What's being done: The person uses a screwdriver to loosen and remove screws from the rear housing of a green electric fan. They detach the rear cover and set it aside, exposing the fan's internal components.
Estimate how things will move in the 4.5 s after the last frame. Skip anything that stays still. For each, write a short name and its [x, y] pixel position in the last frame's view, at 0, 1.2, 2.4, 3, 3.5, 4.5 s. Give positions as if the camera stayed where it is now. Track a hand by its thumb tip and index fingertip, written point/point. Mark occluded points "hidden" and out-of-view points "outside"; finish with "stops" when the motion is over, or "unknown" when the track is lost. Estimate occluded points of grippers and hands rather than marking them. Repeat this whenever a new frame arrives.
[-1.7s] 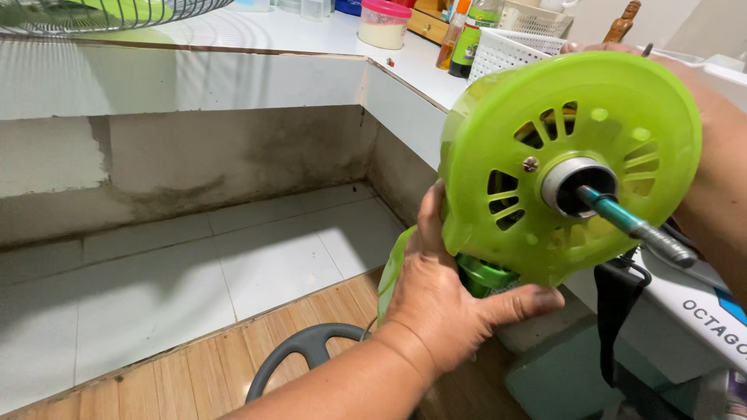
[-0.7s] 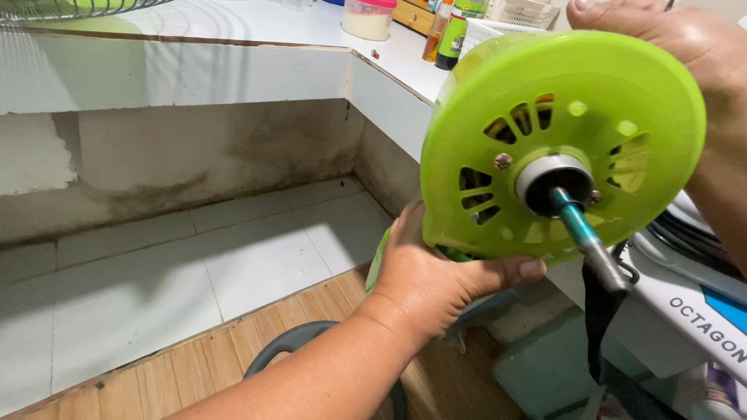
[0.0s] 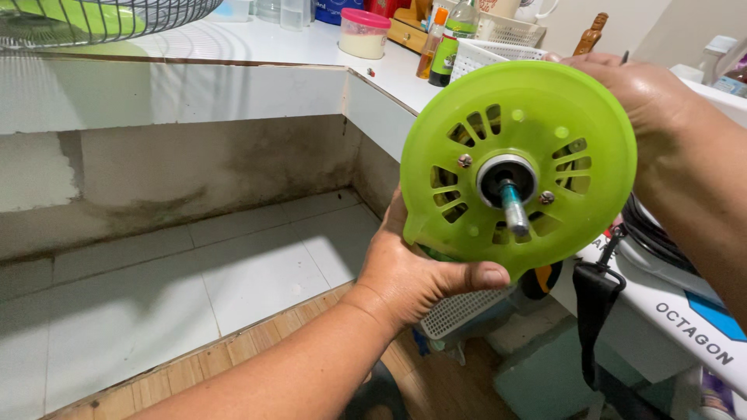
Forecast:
green electric stand fan: [516, 173] [494, 194] [468, 189] [482, 185] [490, 191] [519, 186]
black and yellow screwdriver: [544, 268] [543, 273] [575, 206] [560, 250] [558, 262] [547, 284]
short metal pin: hidden [550, 81] [559, 58] [555, 71] [555, 73] hidden
left hand: [509, 270]/[445, 176] [492, 131]/[477, 113] [362, 127]/[459, 159] [439, 142]/[490, 183] [476, 309]/[468, 261] [485, 294]/[442, 160]
right hand: [538, 61]/[515, 87] [512, 87]/[513, 97] [503, 75]/[516, 74] [512, 76]/[515, 86] [515, 79]/[513, 89] [527, 86]/[510, 130]

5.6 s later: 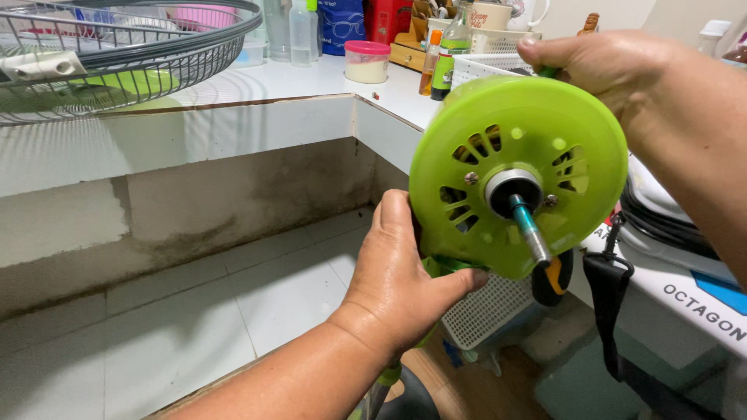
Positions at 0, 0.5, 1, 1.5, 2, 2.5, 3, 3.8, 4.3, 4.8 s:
green electric stand fan: [516, 181] [507, 184] [512, 193] [512, 191] [508, 195] [504, 194] [488, 191] [469, 179] [459, 175] [461, 173]
black and yellow screwdriver: [552, 271] [568, 266] [578, 281] [591, 271] [599, 266] [586, 262] [574, 243] [537, 407] outside outside
short metal pin: hidden hidden hidden hidden hidden hidden hidden [540, 280] [506, 321] [454, 314]
left hand: [482, 273]/[424, 214] [486, 284]/[425, 227] [481, 285]/[427, 230] [480, 289]/[423, 231] [480, 290]/[424, 228] [473, 226]/[436, 220] [467, 233]/[430, 213] [447, 228]/[413, 217] [441, 223]/[405, 213] [446, 223]/[411, 216]
right hand: [524, 70]/[515, 127] [529, 121]/[488, 89] [549, 128]/[507, 111] [504, 84]/[481, 84] [509, 80]/[496, 83] [502, 79]/[495, 85] [507, 89]/[504, 99] [525, 250]/[511, 256] [520, 291]/[510, 313] [475, 330]/[460, 317]

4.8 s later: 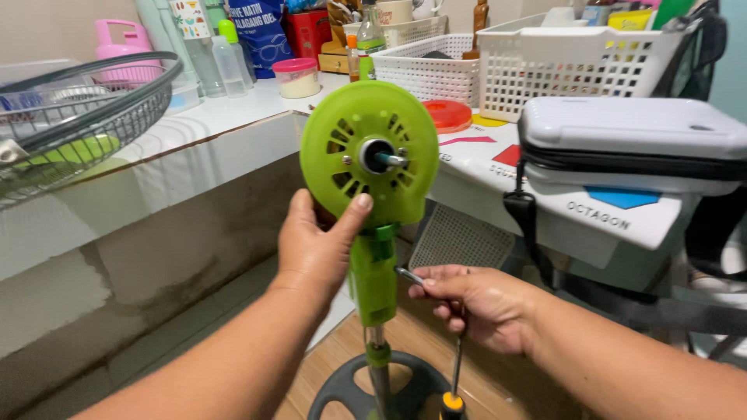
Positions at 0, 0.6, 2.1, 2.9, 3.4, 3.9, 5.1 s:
green electric stand fan: [369, 155] [363, 151] [353, 151] [350, 152] [343, 156] [346, 139] [357, 143]
black and yellow screwdriver: [454, 390] [359, 385] [323, 359] [336, 393] [350, 398] [336, 373] [319, 361]
short metal pin: [410, 275] [392, 263] [394, 261] hidden hidden hidden hidden
left hand: [366, 199]/[342, 202] [363, 197]/[337, 203] [362, 196]/[332, 206] [362, 198]/[330, 211] [351, 210]/[324, 213] [326, 206]/[315, 206] [297, 97]/[352, 107]
right hand: [428, 282]/[416, 277] [404, 272]/[397, 278] [402, 257]/[385, 260] [398, 247]/[402, 266] [398, 242]/[395, 260] [404, 226]/[398, 246] [411, 240]/[401, 259]

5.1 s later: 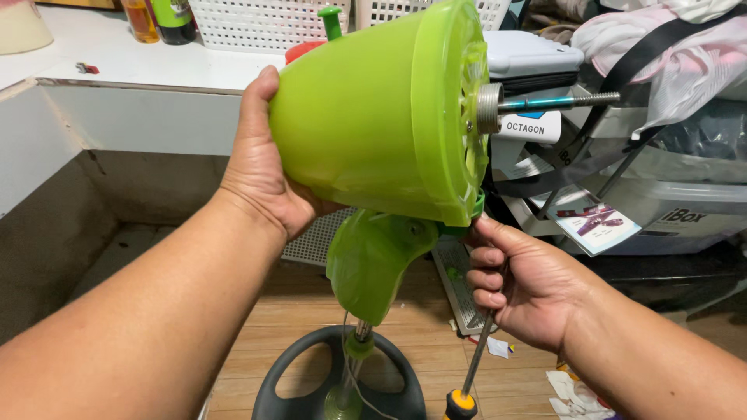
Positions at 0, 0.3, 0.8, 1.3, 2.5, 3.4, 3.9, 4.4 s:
green electric stand fan: [383, 123] [364, 129] [378, 108] [386, 104] [362, 117] [384, 111] [391, 115] [393, 118]
black and yellow screwdriver: [466, 387] [467, 387] [457, 397] [447, 394] [451, 390] [440, 397] [434, 398] [444, 396]
left hand: [263, 64]/[347, 72] [235, 110]/[326, 103] [248, 45]/[344, 66] [267, 18]/[366, 63] [235, 84]/[329, 109] [267, 26]/[354, 73] [294, 37]/[355, 96] [306, 28]/[354, 97]
right hand: [479, 214]/[479, 237] [473, 220]/[474, 239] [473, 227]/[479, 247] [466, 228]/[472, 249] [463, 221]/[468, 244] [468, 233]/[470, 254] [474, 232]/[476, 253] [473, 228]/[472, 250]

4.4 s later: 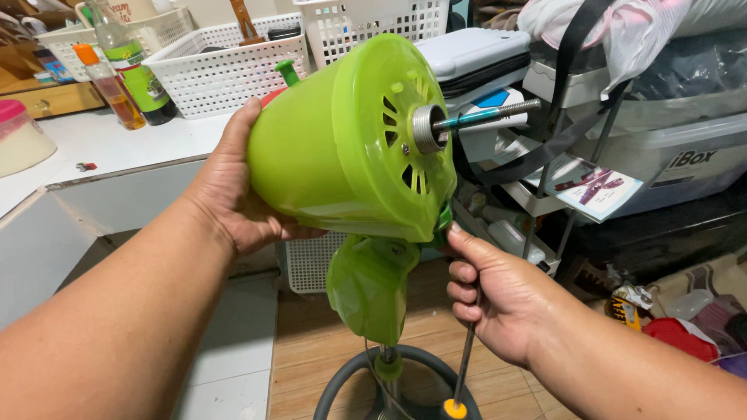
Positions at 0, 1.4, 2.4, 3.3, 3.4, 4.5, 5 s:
green electric stand fan: [353, 146] [386, 154] [393, 151] [394, 149] [393, 153] [394, 156] [392, 150]
left hand: [254, 90]/[316, 134] [437, 87]/[380, 45] [430, 94]/[389, 47] [420, 80]/[404, 42] [417, 81]/[405, 50] [419, 83]/[404, 48] [416, 79]/[397, 48]
right hand: [452, 228]/[457, 249] [455, 231]/[452, 251] [462, 233]/[470, 251] [465, 225]/[466, 247] [467, 230]/[465, 246] [469, 216]/[469, 242] [465, 221]/[469, 241]

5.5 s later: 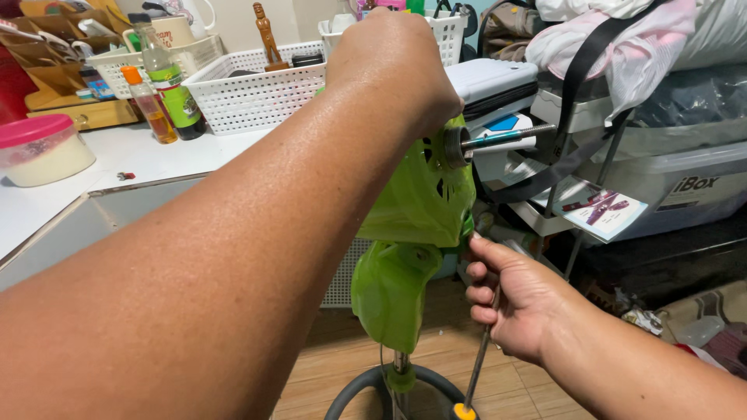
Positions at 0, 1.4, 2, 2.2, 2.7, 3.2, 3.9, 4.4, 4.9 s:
green electric stand fan: [406, 173] [400, 177] [395, 162] [397, 162] [395, 168] [376, 159] [363, 159] [374, 158] [366, 160]
black and yellow screwdriver: [468, 398] [448, 400] [455, 399] [454, 397] [454, 396] [439, 396] [436, 399] [442, 399] [437, 396]
left hand: [430, 104]/[412, 74] [428, 106]/[387, 52] [437, 113]/[395, 71] [441, 111]/[398, 66] [430, 109]/[398, 85] [337, 66]/[301, 75] [391, 184]/[253, 142] [387, 121]/[360, 60] [338, 135]/[304, 94]
right hand: [474, 237]/[480, 253] [469, 238]/[476, 250] [464, 237]/[477, 255] [464, 236]/[475, 252] [467, 235]/[475, 253] [469, 236]/[479, 254] [459, 238]/[471, 254] [464, 235]/[477, 255] [462, 232]/[476, 253]

